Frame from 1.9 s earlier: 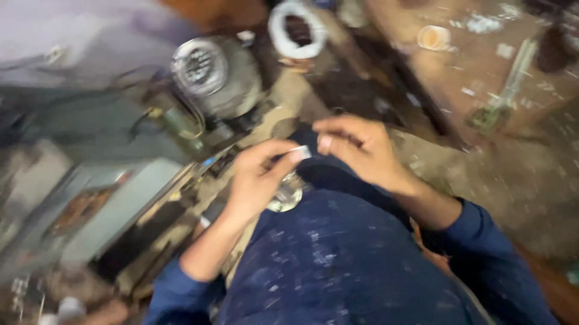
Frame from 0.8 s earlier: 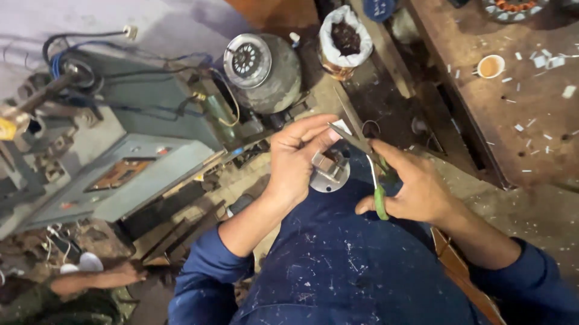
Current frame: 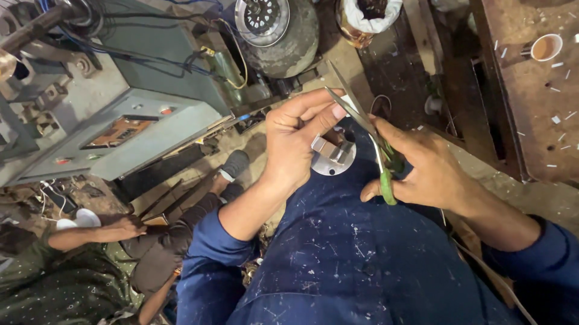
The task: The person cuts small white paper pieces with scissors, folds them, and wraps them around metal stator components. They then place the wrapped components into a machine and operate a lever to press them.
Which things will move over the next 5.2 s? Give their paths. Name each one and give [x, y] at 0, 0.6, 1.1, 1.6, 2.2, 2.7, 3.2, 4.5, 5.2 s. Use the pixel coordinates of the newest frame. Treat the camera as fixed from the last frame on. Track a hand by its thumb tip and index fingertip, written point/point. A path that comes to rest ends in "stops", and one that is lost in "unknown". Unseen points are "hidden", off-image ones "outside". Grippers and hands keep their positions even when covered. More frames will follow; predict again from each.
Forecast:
green-handled scissors: [374, 135] [372, 136] [374, 136] [372, 135] [358, 141] [321, 137] [296, 131] [310, 134] outside
metal component with round flange: [332, 152] [328, 151] [330, 157] [328, 159] [302, 162] [284, 157] [269, 156] [274, 157] [289, 170]
small white paper piece: [345, 103] [342, 104] [345, 119] [344, 122] [311, 119] [286, 116] hidden hidden hidden
left hand: [339, 113]/[337, 94] [334, 112]/[333, 96] [336, 120]/[336, 105] [335, 123]/[336, 109] [315, 125]/[319, 112] [284, 123]/[284, 111] [265, 125]/[264, 114] [269, 127]/[268, 119] [292, 139]/[292, 134]
right hand: [363, 198]/[376, 117] [363, 197]/[372, 119] [361, 199]/[373, 119] [358, 195]/[371, 116] [361, 201]/[363, 126] [331, 194]/[330, 123] [308, 186]/[297, 117] [316, 189]/[310, 119] outside

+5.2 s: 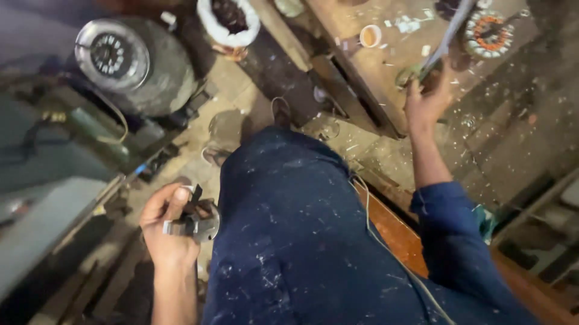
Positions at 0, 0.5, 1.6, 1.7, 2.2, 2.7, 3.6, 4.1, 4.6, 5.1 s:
green-handled scissors: [436, 54] [399, 94] stops
metal component with round flange: [194, 223] [238, 202] [172, 254] [167, 250] [146, 201] [166, 236] [176, 254] [154, 232] [126, 240] [143, 251]
small white paper piece: hidden [238, 165] [186, 231] [187, 228] outside [125, 249] [146, 258] [135, 244] [124, 231] [136, 237]
black tape strip: [193, 200] hidden [174, 236] [176, 228] [139, 222] [147, 248] [163, 267] hidden hidden hidden
left hand: [185, 190]/[183, 186] [232, 168]/[232, 161] [159, 250]/[166, 233] [155, 246]/[160, 230] [124, 203]/[138, 183] [143, 233]/[155, 206] [159, 250]/[173, 224] [155, 227]/[149, 214] [129, 248]/[107, 242] [149, 244]/[144, 230]
right hand: [412, 76]/[442, 52] [262, 156]/[251, 141] [191, 228]/[186, 220] [191, 227]/[187, 217] outside [127, 240]/[110, 244] [145, 252]/[129, 247] [136, 245]/[113, 229] [147, 235]/[128, 217] [148, 244]/[141, 239]

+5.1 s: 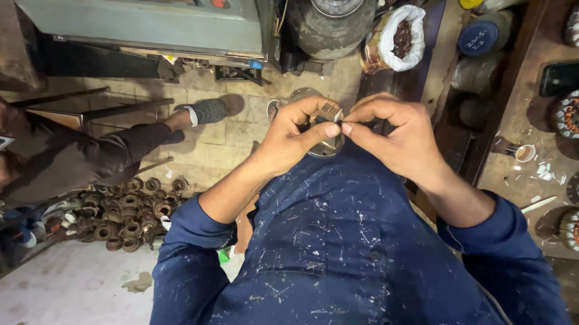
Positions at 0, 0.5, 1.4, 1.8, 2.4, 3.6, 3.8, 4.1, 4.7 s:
metal component with round flange: [327, 129] [324, 136] [326, 143] [328, 144] [329, 150] [328, 140] [325, 141] [326, 141] [332, 154]
small white paper piece: [338, 116] [337, 126] [334, 119] [334, 121] [339, 130] [335, 128] [324, 127] [328, 130] [327, 143]
black tape strip: hidden [350, 124] [339, 130] [336, 134] [343, 139] [332, 138] [330, 136] [330, 139] [331, 152]
left hand: [335, 129]/[339, 116] [335, 137]/[337, 122] [324, 140]/[331, 123] [326, 142]/[332, 124] [326, 147]/[336, 131] [336, 155]/[331, 128] [332, 152]/[329, 128] [334, 150]/[333, 129] [335, 163]/[338, 137]
right hand: [347, 129]/[349, 120] [341, 131]/[362, 109] [335, 137]/[337, 127] [350, 138]/[351, 135] [358, 139]/[359, 137] [340, 140]/[335, 124] [339, 139]/[339, 136] [341, 141]/[347, 144] [342, 149]/[350, 145]

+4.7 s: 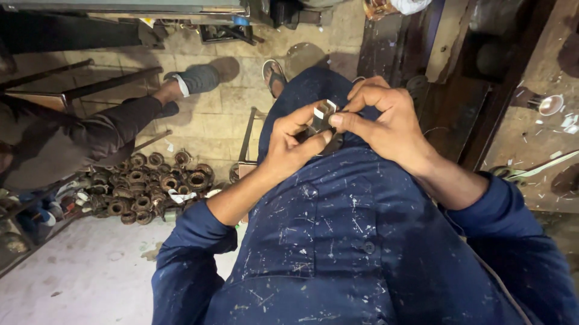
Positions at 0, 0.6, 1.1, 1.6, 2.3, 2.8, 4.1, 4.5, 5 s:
metal component with round flange: [325, 126] [324, 123] [328, 125] [322, 130] [323, 126] [322, 126] [319, 109] [296, 97] [217, 71]
small white paper piece: [318, 113] hidden hidden hidden hidden hidden [314, 88] [293, 72] [221, 44]
black tape strip: [324, 124] [321, 111] [333, 118] [332, 120] [333, 120] [333, 115] [316, 100] [294, 85] [221, 61]
left hand: [329, 136]/[332, 105] [317, 119]/[324, 100] [319, 114]/[331, 105] [315, 118]/[325, 106] [317, 110]/[324, 104] [316, 109]/[325, 103] [315, 109]/[312, 88] [283, 96]/[278, 71] [219, 93]/[201, 42]
right hand: [336, 120]/[345, 114] [331, 116]/[336, 102] [345, 86]/[337, 77] [341, 134]/[343, 113] [342, 131]/[349, 127] [344, 117]/[348, 114] [328, 102]/[322, 90] [307, 89]/[309, 81] [241, 68]/[242, 54]

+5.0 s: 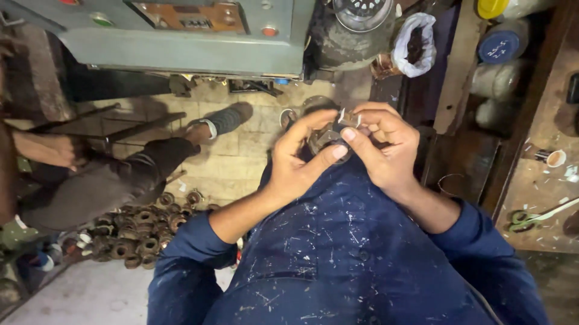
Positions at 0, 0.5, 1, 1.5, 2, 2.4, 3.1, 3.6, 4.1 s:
metal component with round flange: [335, 135] [314, 125] [313, 120] [322, 132] [331, 129] [323, 127] [328, 147] [330, 157] [323, 150]
small white paper piece: [342, 116] [331, 114] [330, 109] [330, 109] [348, 126] [334, 128] [349, 153] hidden hidden
black tape strip: [339, 128] [322, 118] [319, 114] [329, 125] [337, 128] [337, 136] [338, 148] [349, 162] [336, 147]
left hand: [342, 153]/[331, 115] [320, 128]/[317, 109] [316, 123]/[314, 107] [321, 132]/[328, 118] [322, 130]/[336, 100] [330, 138]/[338, 121] [328, 145]/[341, 131] [342, 171]/[337, 148] [330, 143]/[329, 143]
right hand: [349, 132]/[352, 122] [332, 123]/[339, 107] [328, 133]/[324, 121] [336, 133]/[347, 103] [342, 134]/[344, 119] [341, 137]/[369, 79] [341, 160]/[343, 136] [350, 166]/[350, 149] [335, 158]/[334, 137]

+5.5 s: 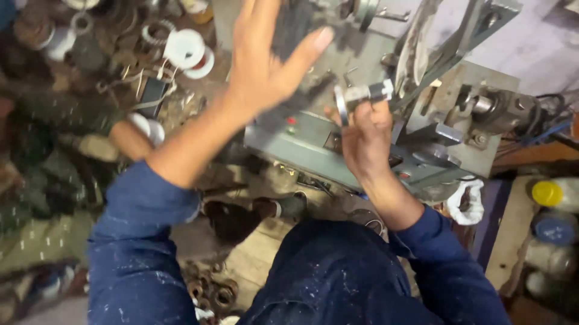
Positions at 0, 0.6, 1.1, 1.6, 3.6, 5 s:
metal component with round flange: [360, 96] [391, 18] [392, 15] [402, 18] [394, 19] [395, 7]
black tape strip: [376, 91] [410, 26] [413, 20] hidden hidden hidden
left hand: [320, 38]/outside [361, 42]/outside [374, 29]/outside [379, 34]/[365, 28] unknown
right hand: [367, 110]/[359, 95] [395, 29]/[392, 11] [380, 37]/[384, 43] [334, 77]/[338, 78] [386, 44]/[387, 37] [381, 35]/[379, 32]

